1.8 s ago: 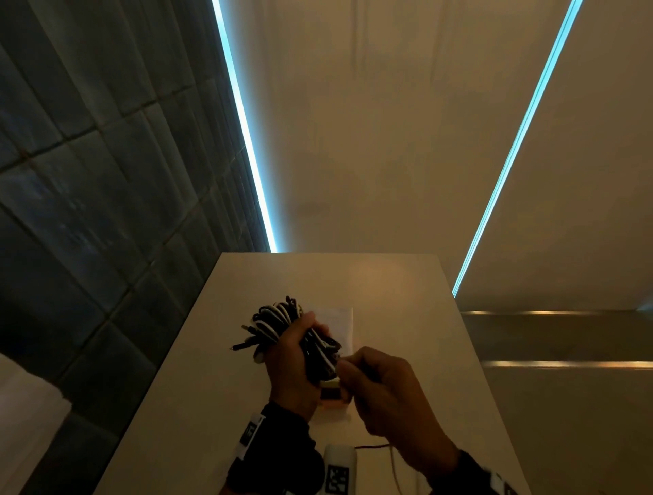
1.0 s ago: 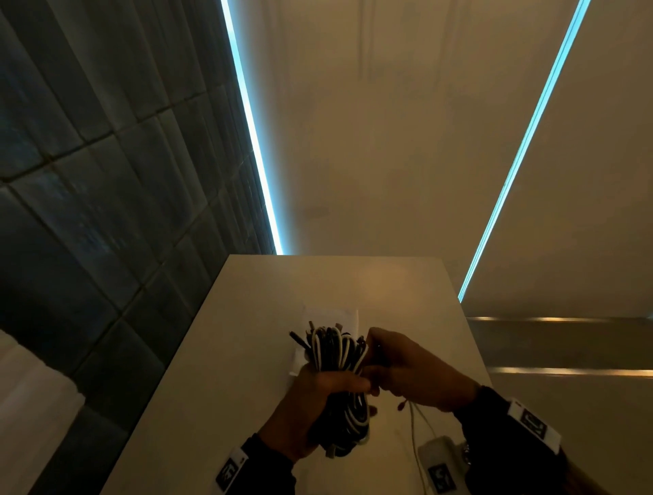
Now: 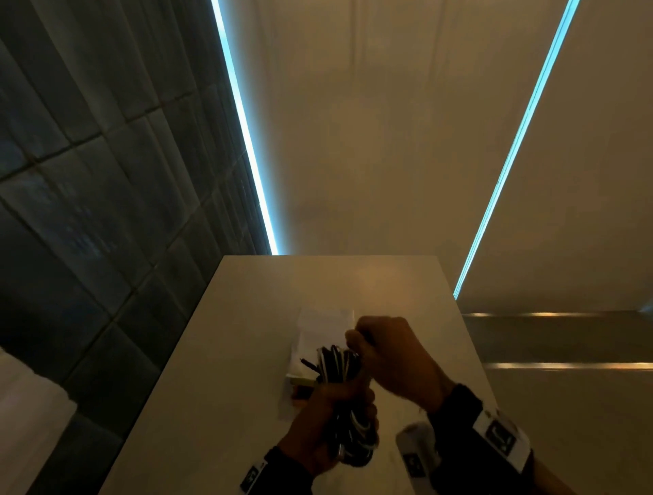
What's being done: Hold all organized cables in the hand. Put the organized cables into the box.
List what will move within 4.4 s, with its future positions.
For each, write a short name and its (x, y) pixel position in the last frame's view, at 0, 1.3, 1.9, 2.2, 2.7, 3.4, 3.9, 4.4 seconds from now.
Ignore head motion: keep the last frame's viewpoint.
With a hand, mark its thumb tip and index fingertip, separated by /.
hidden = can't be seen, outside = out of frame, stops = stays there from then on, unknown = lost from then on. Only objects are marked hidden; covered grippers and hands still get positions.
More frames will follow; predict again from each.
bundle of black and white cables: (346, 403) (338, 386) (324, 388) (332, 388) (330, 394) (331, 395) (257, 425) (245, 421)
left hand: (377, 385)/(380, 394) (364, 389)/(365, 374) (350, 398)/(352, 385) (363, 394)/(359, 380) (364, 401)/(359, 380) (362, 398)/(359, 368) (277, 455)/(272, 444) (260, 445)/(259, 429)
right hand: (352, 336)/(361, 353) (366, 374)/(372, 397) (379, 359)/(369, 369) (376, 348)/(362, 347) (359, 359)/(350, 344) (310, 382)/(317, 350) (324, 429)/(322, 429) (310, 432)/(307, 440)

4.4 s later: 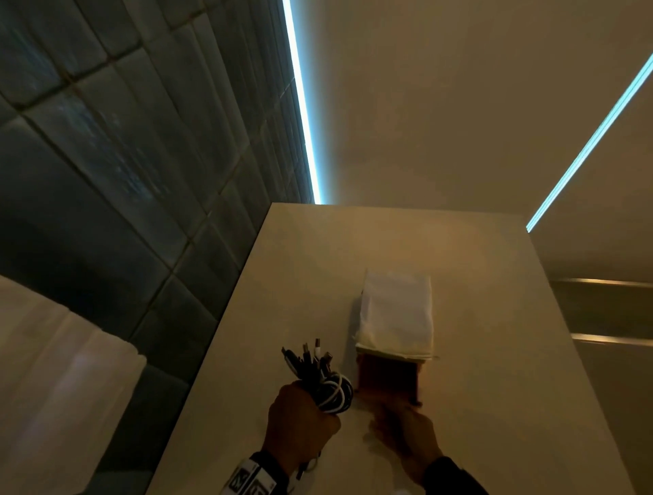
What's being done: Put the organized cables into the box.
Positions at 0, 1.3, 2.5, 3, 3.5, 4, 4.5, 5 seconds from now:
bundle of black and white cables: (318, 393) (392, 435) (381, 386) (384, 390) stops
reddish-brown box drawer: (389, 380) (399, 385) (386, 396) stops
left hand: (336, 420)/(334, 402) (380, 432)/(403, 413) (362, 403)/(364, 392) (361, 416)/(359, 393) (376, 412)/(370, 399) (328, 352)/(335, 327) (364, 401)/(372, 395) (384, 390)/(363, 396)
right hand: (381, 404)/(377, 411) (375, 449)/(362, 441) (369, 381)/(390, 373) (407, 414)/(400, 407) (409, 412)/(409, 409) (401, 420)/(408, 421) stops

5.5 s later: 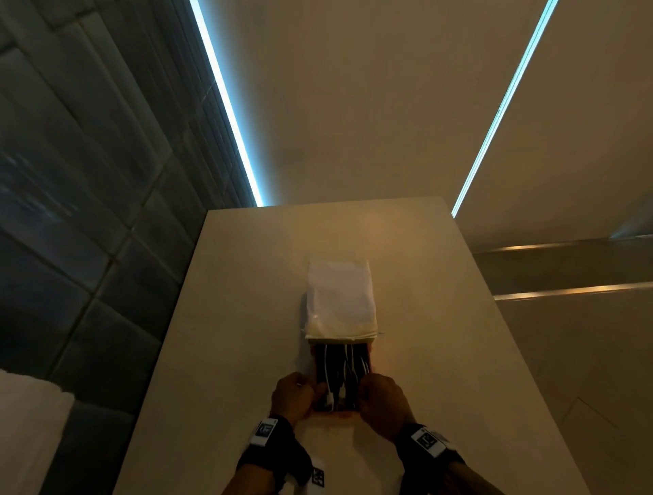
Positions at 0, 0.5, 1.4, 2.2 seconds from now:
bundle of black and white cables: (341, 375) (341, 373) (343, 373) (339, 348)
reddish-brown box drawer: (341, 382) (341, 381) (343, 381) (341, 354)
left hand: (321, 386)/(315, 391) (328, 395)/(317, 397) (333, 403)/(327, 403) (325, 354)/(318, 352)
right hand: (362, 396)/(361, 395) (369, 399)/(360, 400) (351, 393)/(372, 403) (357, 355)/(360, 361)

